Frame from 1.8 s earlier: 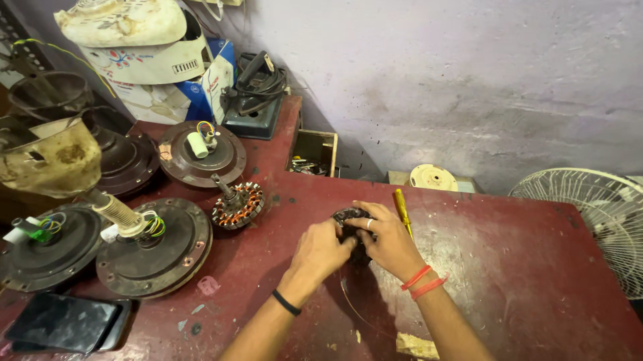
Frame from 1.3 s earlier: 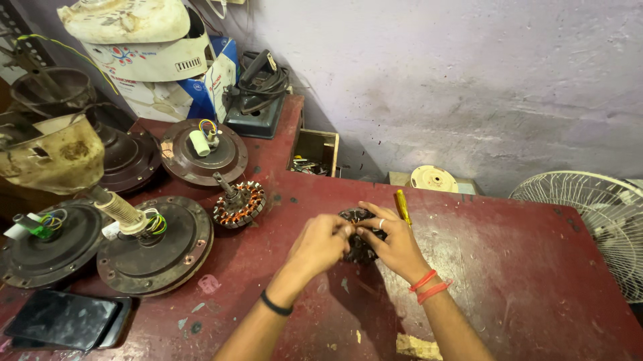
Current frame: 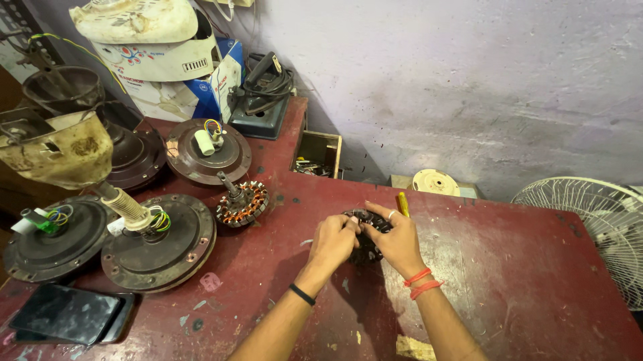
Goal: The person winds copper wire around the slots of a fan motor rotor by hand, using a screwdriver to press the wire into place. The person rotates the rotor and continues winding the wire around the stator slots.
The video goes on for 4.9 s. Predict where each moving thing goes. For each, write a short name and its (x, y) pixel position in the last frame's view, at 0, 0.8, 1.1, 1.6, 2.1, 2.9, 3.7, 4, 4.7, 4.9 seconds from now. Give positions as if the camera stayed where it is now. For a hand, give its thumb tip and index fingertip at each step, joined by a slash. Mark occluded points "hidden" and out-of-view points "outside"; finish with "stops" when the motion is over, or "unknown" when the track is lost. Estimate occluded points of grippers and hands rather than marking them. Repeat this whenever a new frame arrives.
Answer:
thin copper wire strand: hidden hidden hidden hidden (376, 265) (366, 276) (375, 302) (370, 302) (360, 271) (356, 278)
left hand: (353, 218)/(357, 232) (358, 224)/(358, 240) (354, 224)/(356, 241) (355, 224)/(355, 235) (354, 224)/(355, 235) (346, 246)/(353, 243) (347, 261)/(354, 256) (347, 263)/(354, 258) (347, 287)/(352, 288) (346, 296)/(351, 295)
right hand: (366, 225)/(368, 204) (365, 230)/(362, 223) (366, 228)/(362, 224) (367, 229)/(363, 223) (367, 229)/(364, 224) (365, 233)/(365, 225) (365, 230)/(369, 207) (365, 228)/(375, 208) (367, 227)/(377, 209) (364, 237)/(364, 224)

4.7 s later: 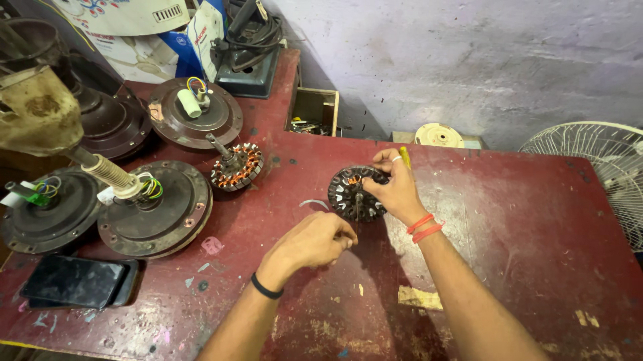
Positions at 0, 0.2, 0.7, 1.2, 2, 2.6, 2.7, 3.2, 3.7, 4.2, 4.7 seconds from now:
thin copper wire strand: (358, 225) (354, 231) hidden hidden (397, 316) hidden hidden hidden hidden hidden hidden
left hand: (345, 240)/(351, 241) (344, 248)/(349, 248) (348, 174)/(354, 187) (354, 169)/(358, 186) (356, 171)/(356, 188) (353, 170)/(358, 182) (355, 172)/(359, 184) (354, 175)/(359, 187) (352, 183)/(355, 196) (352, 202)/(353, 214) (345, 211)/(353, 210)
right hand: (365, 181)/(375, 161) (362, 191)/(361, 177) (366, 181)/(369, 170) (366, 180)/(371, 162) (368, 176)/(376, 156) (368, 177)/(365, 162) (368, 177)/(366, 161) (366, 181)/(364, 166) (364, 186)/(360, 175) stops

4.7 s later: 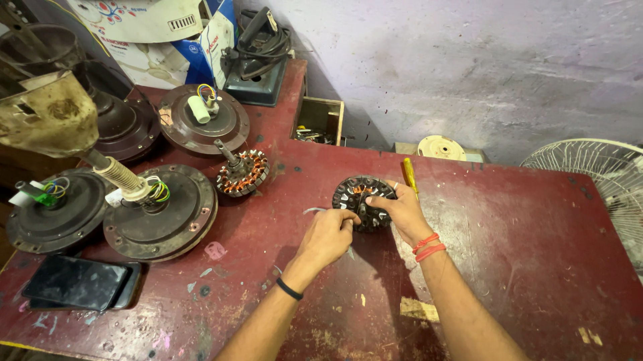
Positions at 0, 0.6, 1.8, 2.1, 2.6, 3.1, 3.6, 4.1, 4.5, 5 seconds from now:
black fan motor stator: (364, 205) (360, 204) (361, 204) (360, 205) (355, 197) (352, 163) (348, 160) (345, 160) (344, 169) (345, 179)
thin copper wire strand: hidden (364, 218) (367, 239) (364, 245) (360, 216) (357, 194) (353, 188) (346, 186) (344, 164) (347, 175)
left hand: (348, 221)/(356, 220) (352, 225)/(359, 225) (355, 257)/(365, 258) (358, 289)/(369, 291) (352, 181)/(345, 165) (352, 146)/(353, 139) (343, 143)/(347, 138) (343, 144)/(347, 138) (347, 152)/(349, 141) (346, 164)/(349, 155)
right hand: (370, 201)/(367, 189) (366, 195)/(373, 165) (365, 192)/(375, 173) (365, 192)/(375, 177) (358, 183)/(370, 172) (358, 153)/(368, 146) (351, 152)/(352, 141) (345, 165)/(345, 155) (365, 176)/(352, 169) (349, 180)/(346, 172)

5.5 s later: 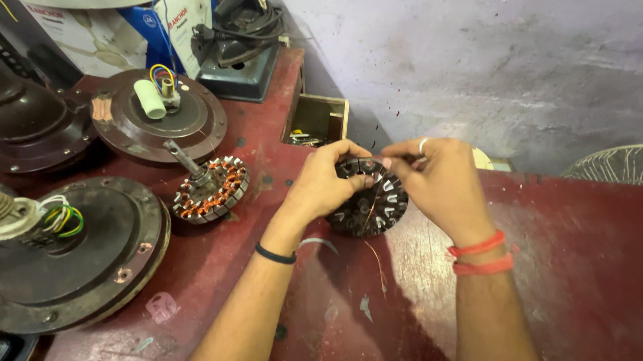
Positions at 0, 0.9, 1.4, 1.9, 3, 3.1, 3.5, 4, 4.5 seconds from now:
thin copper wire strand: (372, 211) (369, 156) (378, 172) (372, 181) (351, 189) (334, 286) (355, 195) (348, 267) hidden
left hand: (371, 182)/(365, 160) (367, 163)/(355, 162) (367, 174)/(351, 186) (364, 184)/(355, 186) (338, 209)/(338, 201) (334, 204)/(332, 196) (333, 219)/(339, 217) (339, 221)/(353, 224) (356, 183)/(344, 180)
right hand: (390, 163)/(385, 152) (389, 157)/(379, 149) (380, 173)/(371, 151) (384, 181)/(371, 158) (366, 187)/(362, 153) (362, 186)/(359, 156) (370, 184)/(365, 160) (371, 187)/(366, 154) (375, 187)/(369, 155)

